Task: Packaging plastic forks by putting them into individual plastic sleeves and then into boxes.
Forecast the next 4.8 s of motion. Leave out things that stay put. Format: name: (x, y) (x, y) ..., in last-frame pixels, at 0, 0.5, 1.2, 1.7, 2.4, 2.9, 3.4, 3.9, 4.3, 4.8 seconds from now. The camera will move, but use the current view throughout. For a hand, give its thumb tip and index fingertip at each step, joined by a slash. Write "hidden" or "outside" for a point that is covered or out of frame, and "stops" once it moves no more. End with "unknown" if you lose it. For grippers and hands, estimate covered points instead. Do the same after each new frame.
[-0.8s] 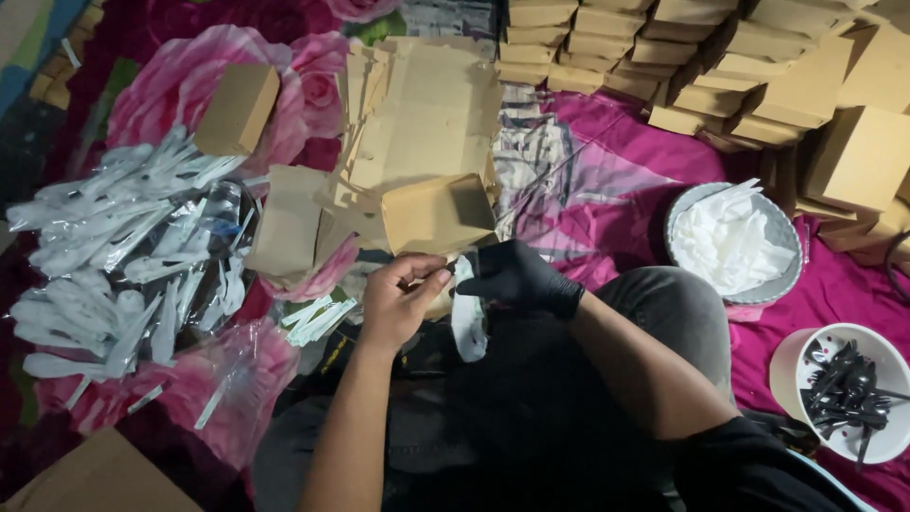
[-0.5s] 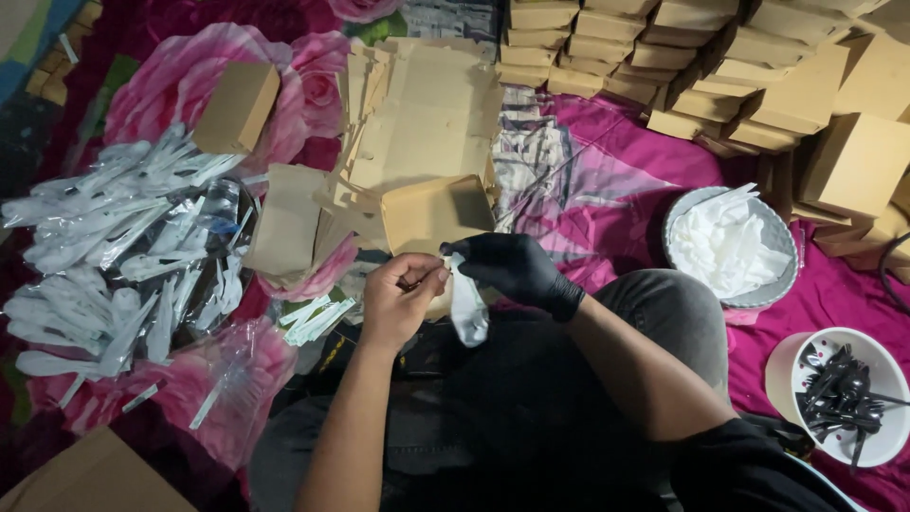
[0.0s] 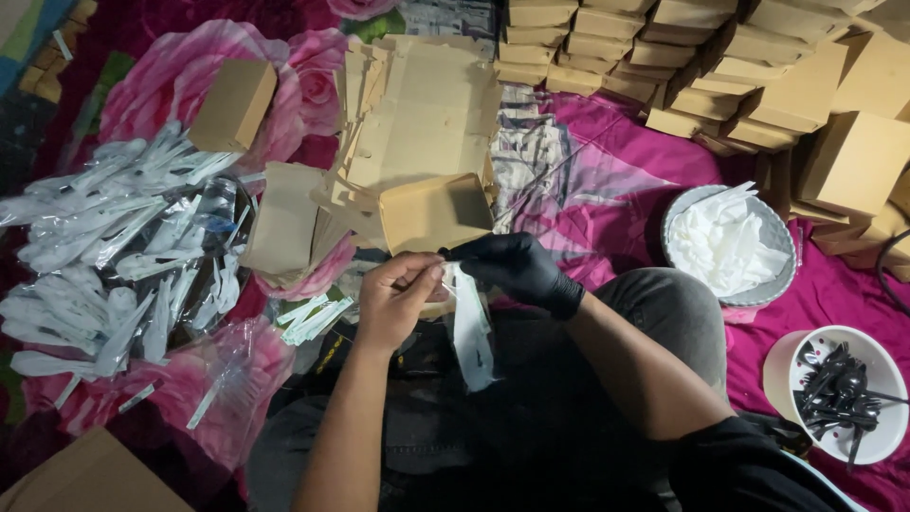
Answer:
white plastic cutlery in clear sleeve: (471, 327) (462, 323) (479, 303) (474, 299) (423, 248) (437, 245) (455, 280) (459, 290) stops
left hand: (439, 270)/(443, 262) (430, 273)/(441, 273) (448, 268)/(435, 258) (447, 270)/(445, 265) (361, 246)/(355, 240) (383, 250)/(376, 246) (410, 295)/(408, 291) (408, 301)/(403, 300) (403, 302)/(390, 302) (402, 295)/(390, 297)
right hand: (461, 265)/(458, 252) (468, 265)/(460, 259) (457, 261)/(464, 239) (452, 278)/(449, 229) (480, 252)/(473, 235) (490, 239)/(490, 230) (496, 264)/(497, 256) (495, 272)/(495, 267) (496, 270)/(499, 266) (490, 286)/(510, 272)

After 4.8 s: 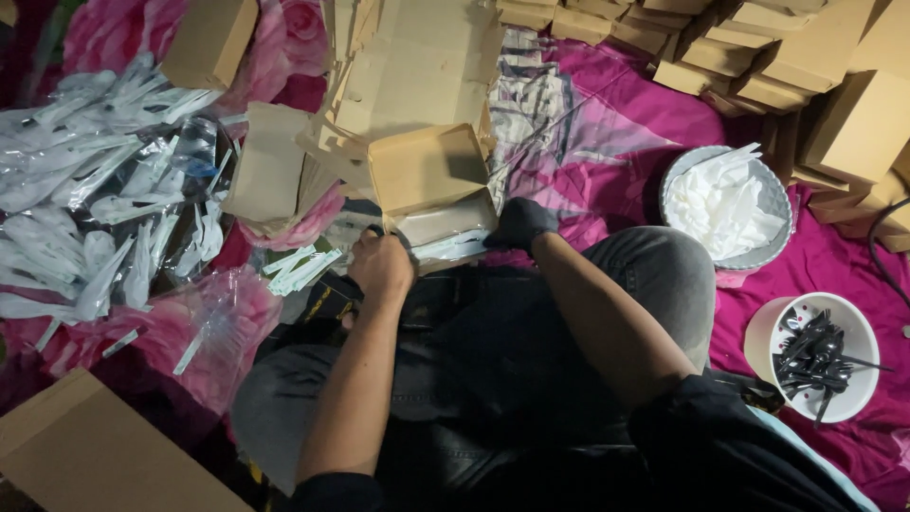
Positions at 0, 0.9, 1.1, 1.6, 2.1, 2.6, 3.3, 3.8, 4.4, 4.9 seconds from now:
white plastic cutlery in clear sleeve: (452, 247) (450, 247) (450, 248) (448, 245) (451, 246) (443, 258) (443, 258) (443, 258) (446, 248) (429, 249)
left hand: (393, 247)/(381, 249) (400, 257)/(385, 254) (399, 258)/(390, 256) (402, 256)/(388, 252) (403, 251)/(397, 250) (363, 258)/(360, 258) (357, 404)/(328, 367) (340, 379)/(288, 344) (473, 259)/(442, 240) (443, 252)/(431, 272)
right hand: (483, 241)/(504, 228) (480, 240)/(495, 229) (482, 246)/(499, 231) (475, 239)/(489, 229) (475, 232)/(491, 223) (503, 200)/(515, 189) (692, 381)/(723, 325) unknown

